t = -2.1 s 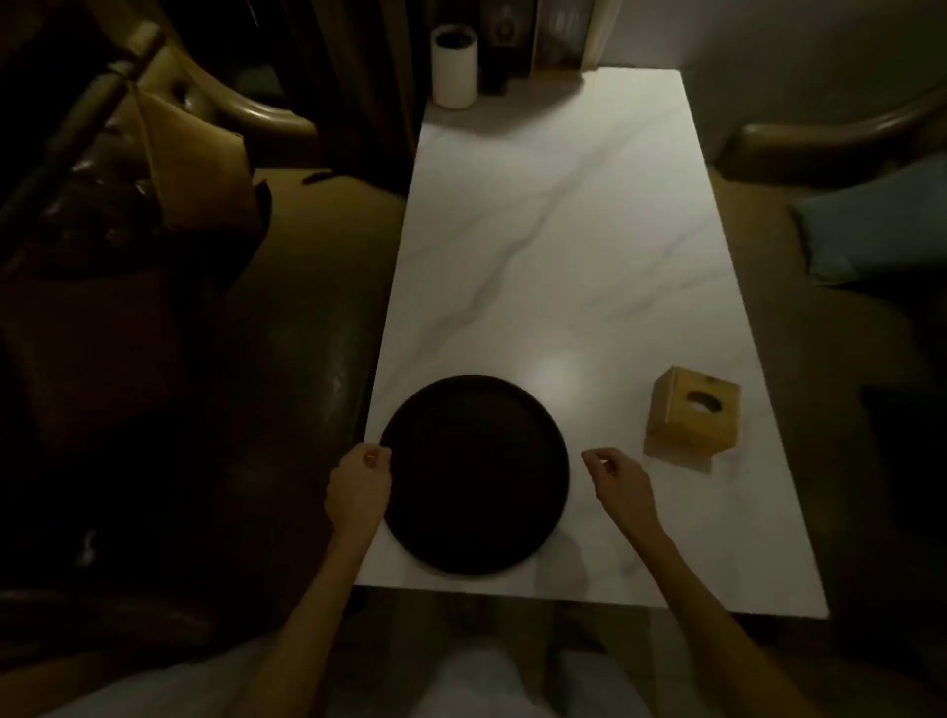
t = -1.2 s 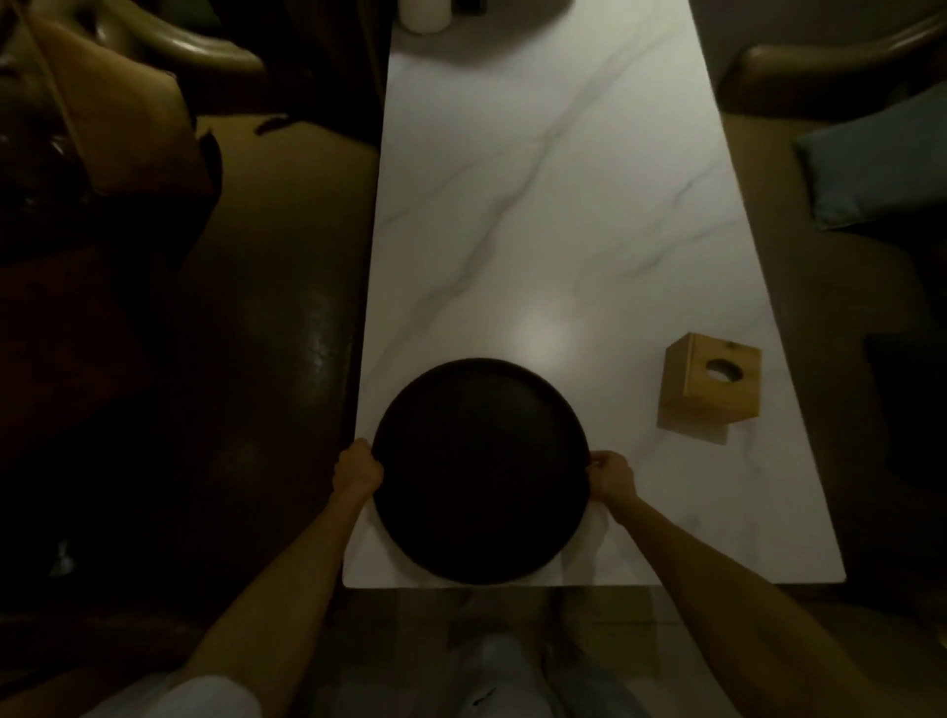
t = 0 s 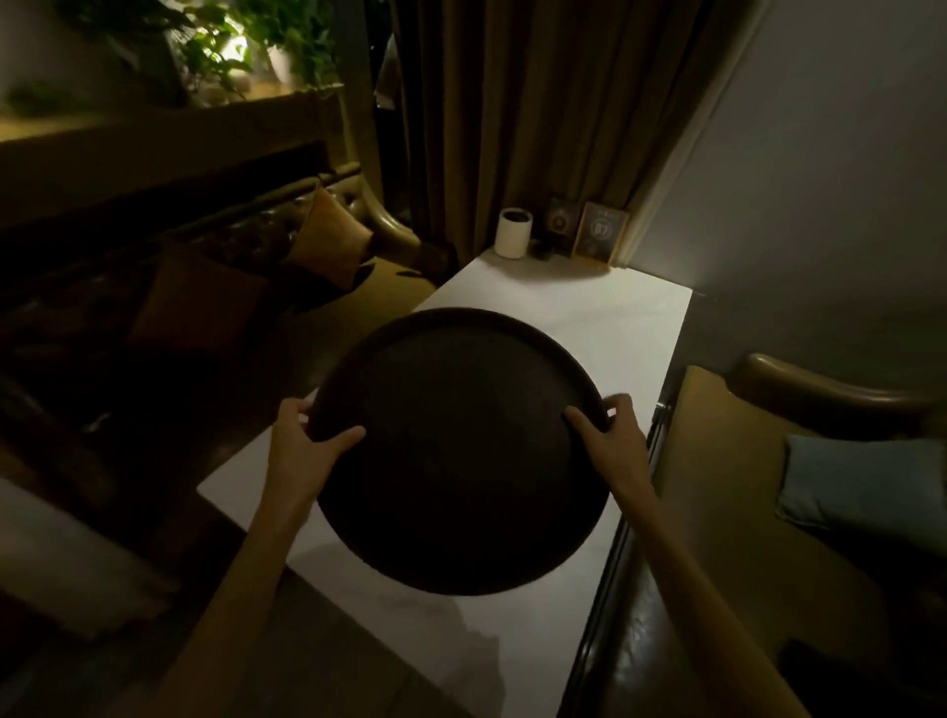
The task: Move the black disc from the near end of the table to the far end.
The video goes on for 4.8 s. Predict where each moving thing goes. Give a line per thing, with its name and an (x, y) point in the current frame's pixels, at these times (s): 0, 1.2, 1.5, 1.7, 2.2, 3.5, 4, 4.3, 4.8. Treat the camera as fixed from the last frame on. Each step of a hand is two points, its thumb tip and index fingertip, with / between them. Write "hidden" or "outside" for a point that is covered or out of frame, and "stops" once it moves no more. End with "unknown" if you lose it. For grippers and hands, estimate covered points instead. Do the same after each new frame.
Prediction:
round black tray: (460, 450) (498, 441) (516, 398) (535, 367) (604, 281) (579, 287) stops
left hand: (365, 426)/(323, 403) (440, 478)/(400, 502) (460, 421)/(422, 436) (484, 373)/(452, 378) (559, 269)/(539, 277) (544, 286)/(535, 283) (543, 287)/(525, 282) (579, 296)/(558, 289) (580, 297)/(559, 290)
right hand: (567, 407)/(595, 406) (527, 373)/(517, 357) (552, 340)/(545, 326) (573, 322)/(567, 310) (637, 263)/(638, 258) (609, 283)/(621, 284) (608, 283)/(617, 280) (601, 300)/(600, 286) (601, 300)/(600, 287)

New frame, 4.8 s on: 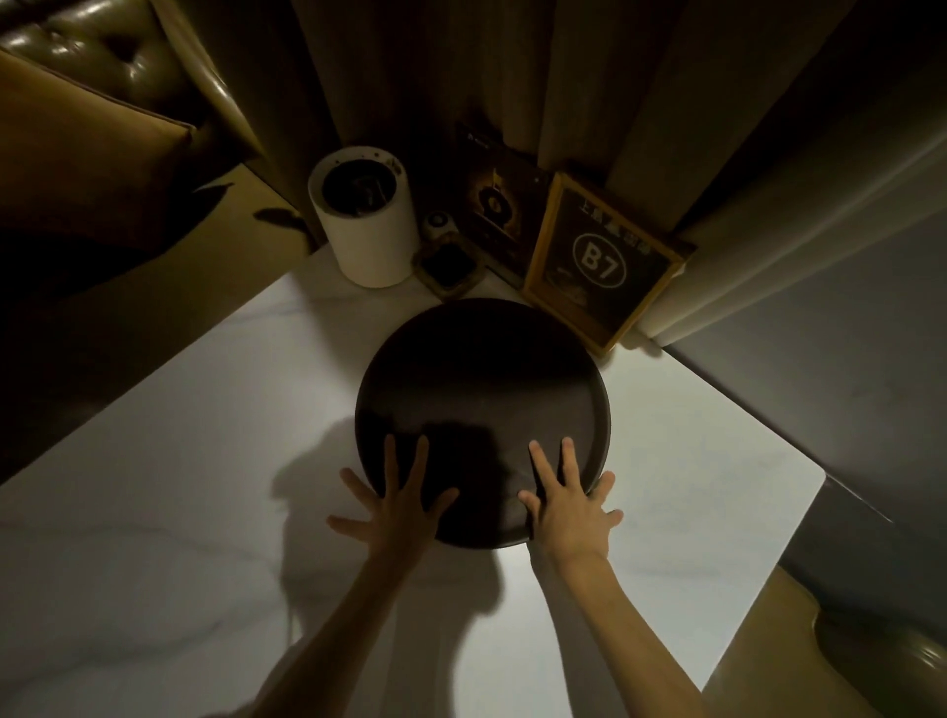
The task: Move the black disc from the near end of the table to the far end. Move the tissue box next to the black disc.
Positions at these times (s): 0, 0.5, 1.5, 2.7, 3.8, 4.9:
left hand: (459, 488)/(420, 439) (456, 540)/(429, 474) (457, 530)/(432, 475) (471, 531)/(447, 473) unknown
right hand: (527, 490)/(542, 440) (526, 537)/(534, 496) (540, 537)/(539, 492) (545, 538)/(521, 504) unknown

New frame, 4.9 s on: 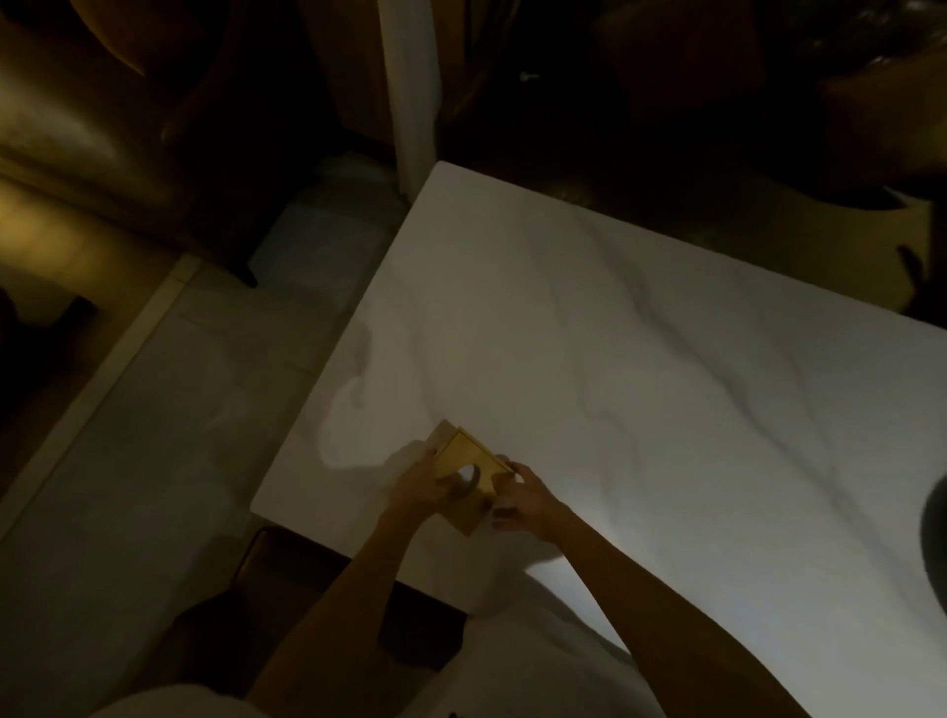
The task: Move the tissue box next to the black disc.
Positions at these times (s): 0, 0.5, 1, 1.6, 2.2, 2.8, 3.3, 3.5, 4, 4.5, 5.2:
wooden tissue box: (471, 478) (592, 453) (914, 595) outside outside outside outside outside outside stops
left hand: (482, 468)/(451, 454) (590, 455)/(550, 434) (934, 594)/(891, 499) outside outside outside outside outside outside outside outside
right hand: (493, 474)/(500, 465) (610, 487)/(617, 465) outside/(941, 594) outside outside outside outside outside outside outside outside

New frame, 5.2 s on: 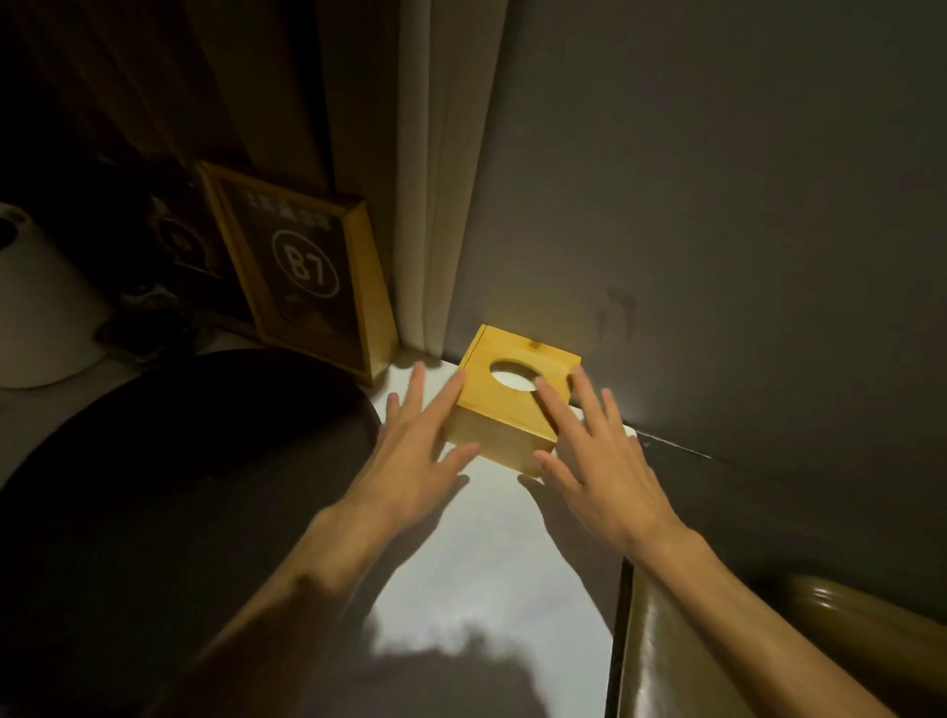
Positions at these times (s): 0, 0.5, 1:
left hand: (480, 438)/(464, 364) (455, 400)/(448, 343) (468, 425)/(468, 364)
right hand: (530, 449)/(542, 376) (525, 447)/(566, 411) (529, 450)/(575, 388)

